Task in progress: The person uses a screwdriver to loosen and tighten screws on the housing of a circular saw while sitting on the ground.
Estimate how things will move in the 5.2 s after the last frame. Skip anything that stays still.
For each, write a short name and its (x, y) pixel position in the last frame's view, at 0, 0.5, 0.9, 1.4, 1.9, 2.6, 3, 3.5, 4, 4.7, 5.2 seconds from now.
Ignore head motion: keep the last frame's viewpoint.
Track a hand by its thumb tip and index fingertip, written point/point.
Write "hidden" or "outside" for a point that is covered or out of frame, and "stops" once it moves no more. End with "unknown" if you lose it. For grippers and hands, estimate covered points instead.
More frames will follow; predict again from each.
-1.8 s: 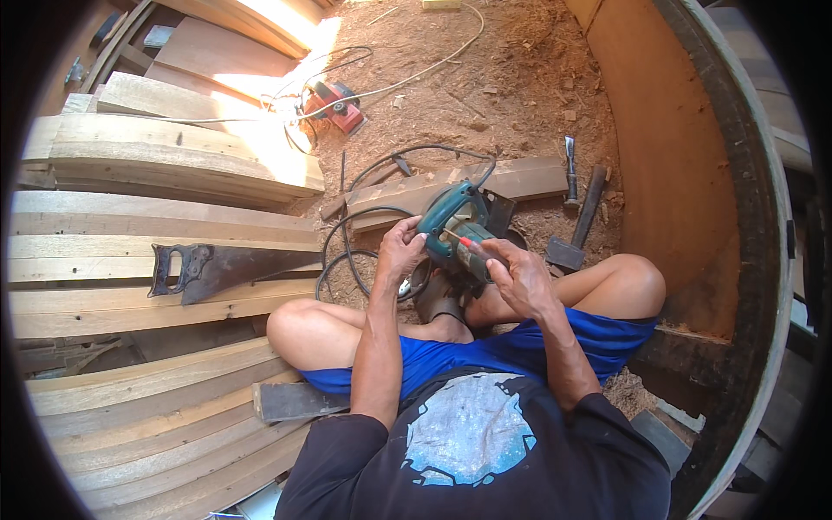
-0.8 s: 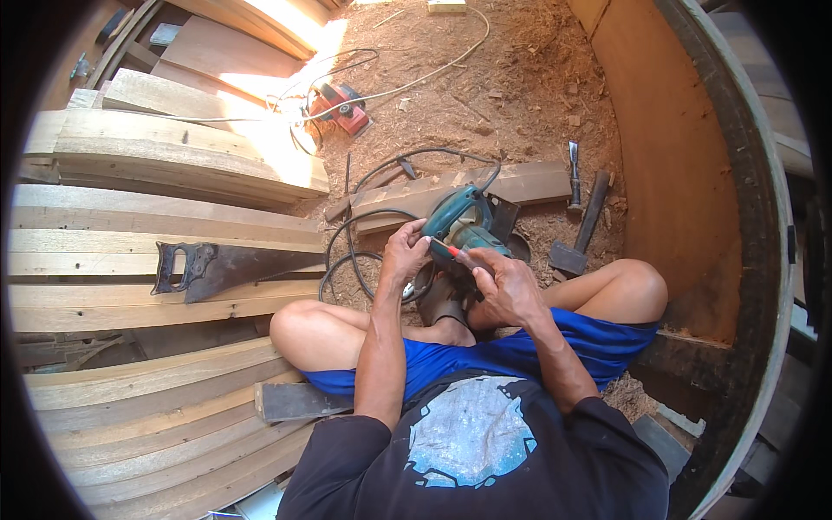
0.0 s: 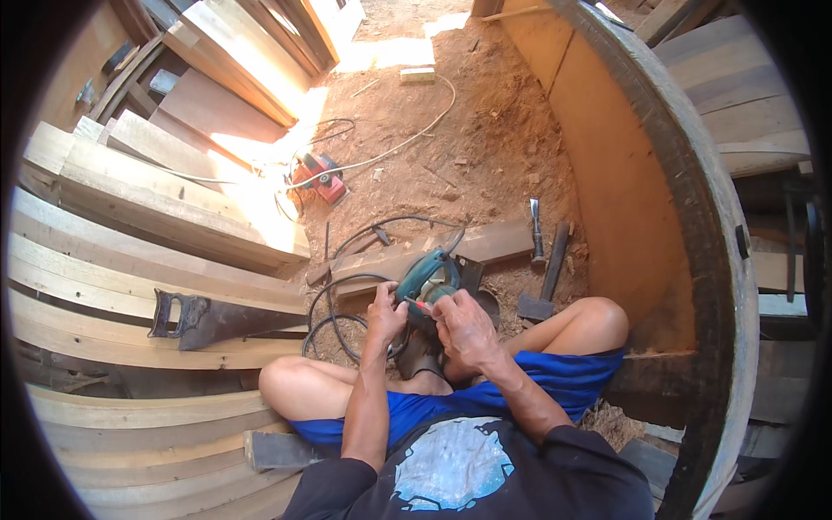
screwdriver with red collar: (426, 308) (429, 307) (433, 310) (436, 312) (436, 312) (444, 285) (463, 290) (465, 291) (522, 192) (542, 271) (521, 225)
left hand: (405, 302)/(395, 284) (423, 304)/(434, 314) (427, 304)/(432, 301) (427, 311)/(427, 307) (404, 306)/(402, 289) (404, 302)/(402, 296) (406, 298)/(402, 294) (449, 310)/(450, 311) (385, 280)/(384, 274) (409, 297)/(404, 283) (425, 277)/(417, 272)
right hand: (441, 321)/(441, 309) (445, 328)/(448, 309) (447, 330)/(450, 309) (454, 324)/(456, 311) (458, 323)/(457, 310) (466, 313)/(459, 299) (451, 315)/(451, 314) (452, 315)/(453, 314) (508, 217)/(510, 215) (535, 283)/(535, 282) (514, 244)/(513, 250)

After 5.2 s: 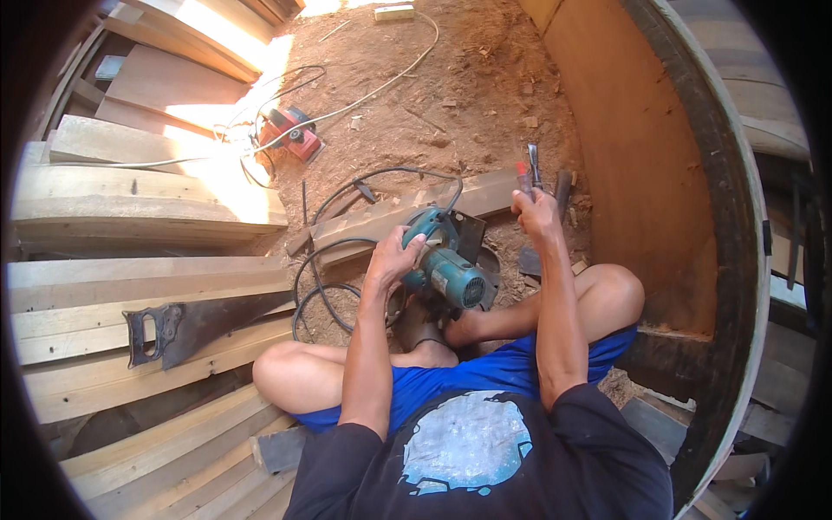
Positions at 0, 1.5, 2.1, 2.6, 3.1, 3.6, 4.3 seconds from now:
screwdriver with red collar: (524, 177) (479, 258) (477, 258) (477, 258) (478, 258) (455, 239) (412, 207)
left hand: (418, 237)/(408, 230) (405, 230)/(409, 244) (406, 230)/(408, 244) (404, 230)/(410, 243) (395, 234)/(415, 243) (400, 238)/(421, 242) (402, 237)/(421, 241)
right hand: (516, 197)/(515, 204) (498, 263)/(494, 253) (493, 276)/(484, 256) (492, 276)/(484, 256) (496, 269)/(494, 254) (463, 263)/(472, 261) (409, 232)/(436, 231)

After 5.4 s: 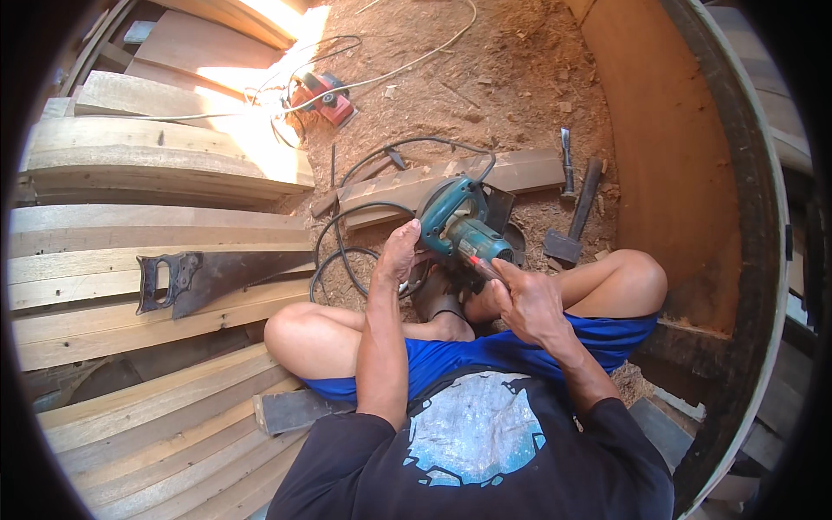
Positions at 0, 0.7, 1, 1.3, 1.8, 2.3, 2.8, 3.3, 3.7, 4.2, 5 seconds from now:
teal circular saw: (464, 227) (463, 228) (464, 232) (462, 237) (457, 246) (460, 244) (458, 234) (457, 233) (460, 231) (465, 220) (463, 241)
screwdriver with red collar: (481, 265) (468, 261) (468, 268) (461, 277) (462, 281) (465, 276) (470, 281) (464, 280) (473, 264) (519, 191) (514, 224)
left hand: (416, 218)/(435, 225) (430, 228)/(436, 232) (430, 251)/(427, 244) (433, 258)/(427, 249) (432, 269)/(423, 250) (434, 267)/(427, 248) (430, 253)/(423, 238) (427, 242)/(425, 236) (429, 236)/(429, 234) (421, 210)/(434, 220) (427, 205)/(435, 226)
right hand: (496, 284)/(496, 262) (485, 283)/(480, 260) (482, 300)/(474, 266) (467, 319)/(469, 274) (465, 321)/(470, 277) (471, 311)/(474, 269) (481, 314)/(479, 280) (473, 309)/(472, 274) (492, 291)/(494, 260) (511, 221)/(514, 224) (509, 250)/(509, 255)

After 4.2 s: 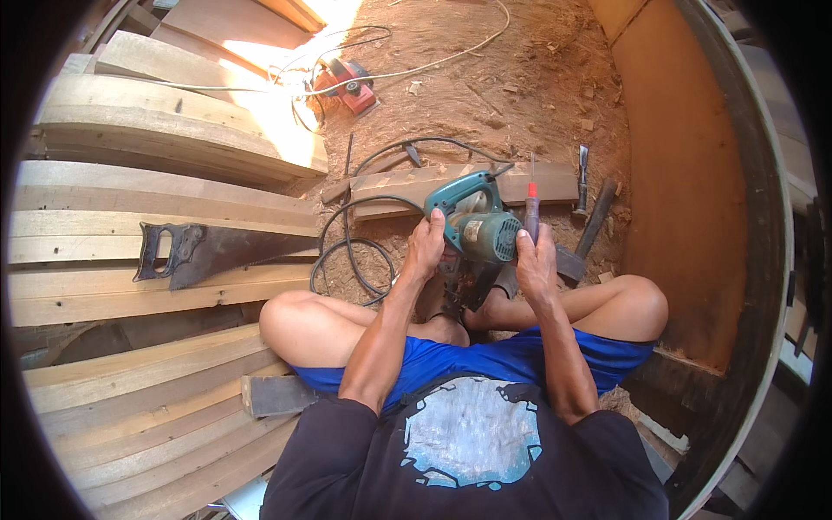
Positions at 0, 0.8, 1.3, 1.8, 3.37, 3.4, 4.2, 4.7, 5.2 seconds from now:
teal circular saw: (473, 225) (469, 246) (469, 243) (470, 242) (483, 253) (482, 253) (474, 258) (485, 264) (483, 261)
screwdriver with red collar: (532, 203) (523, 234) (526, 230) (528, 229) (501, 197) (496, 201) (460, 197) (509, 200) (525, 221)
left hand: (431, 209)/(442, 221) (437, 205)/(443, 228) (437, 213)/(447, 229) (438, 219)/(444, 231) (459, 235)/(469, 235) (458, 235)/(468, 234) (461, 216)/(465, 232) (481, 240)/(484, 252) (487, 280)/(477, 274)
right hand: (520, 232)/(523, 235) (515, 260)/(514, 266) (519, 256)/(517, 262) (520, 253)/(515, 260) (506, 220)/(508, 203) (501, 221)/(502, 202) (486, 225)/(484, 205) (511, 229)/(518, 223) (505, 237)/(503, 241)

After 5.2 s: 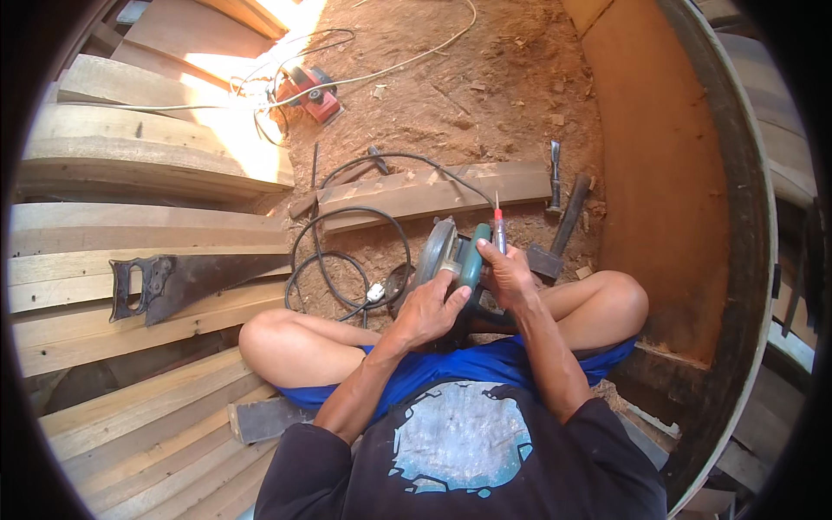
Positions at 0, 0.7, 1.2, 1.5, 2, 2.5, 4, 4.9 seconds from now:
teal circular saw: (459, 269) (450, 268) (446, 261) (440, 256) (418, 246) (411, 244) (427, 249) (461, 263)
screwdriver with red collar: (499, 225) (493, 226) (486, 212) (489, 204) (476, 231) (462, 238) (490, 232) hidden
left hand: (464, 289)/(453, 282) (457, 270)/(449, 270) (441, 226)/(445, 245) (421, 210)/(426, 230) (379, 196)/(401, 206) (367, 196)/(392, 209) (391, 216)/(399, 219) (453, 267)/(460, 247)
right hand: (480, 243)/(478, 246) (474, 248)/(473, 249) (466, 234)/(469, 234) (470, 226)/(467, 226) (486, 255)/(483, 239) (472, 259)/(470, 247) (492, 243)/(499, 221) (481, 237)/(474, 246)

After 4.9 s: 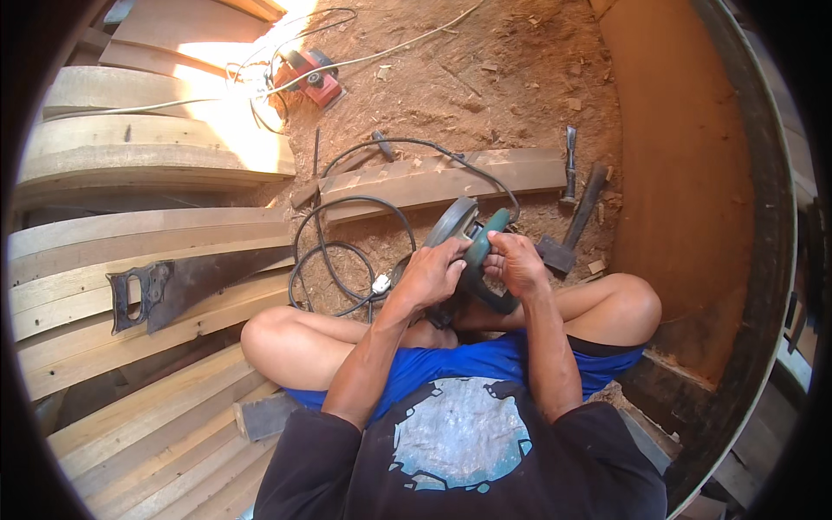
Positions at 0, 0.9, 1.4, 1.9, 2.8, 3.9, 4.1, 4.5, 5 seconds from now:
teal circular saw: (469, 257) (473, 262) (477, 262) (477, 260) (468, 252) (473, 270) (471, 267) (468, 253) (444, 232)
left hand: (461, 263)/(469, 242) (466, 249)/(473, 225) (469, 246)/(472, 223) (470, 249)/(470, 224) (449, 241)/(454, 215) (450, 218)/(447, 204) (447, 217)/(444, 205) (436, 241)/(448, 219) (412, 215)/(417, 209)
right hand: (491, 231)/(484, 239) (481, 233)/(485, 217) (480, 225)/(484, 220) (481, 226)/(484, 220) (497, 232)/(502, 238) (527, 260)/(505, 264) (526, 257)/(503, 262) (508, 225)/(491, 236) (470, 193)/(456, 207)

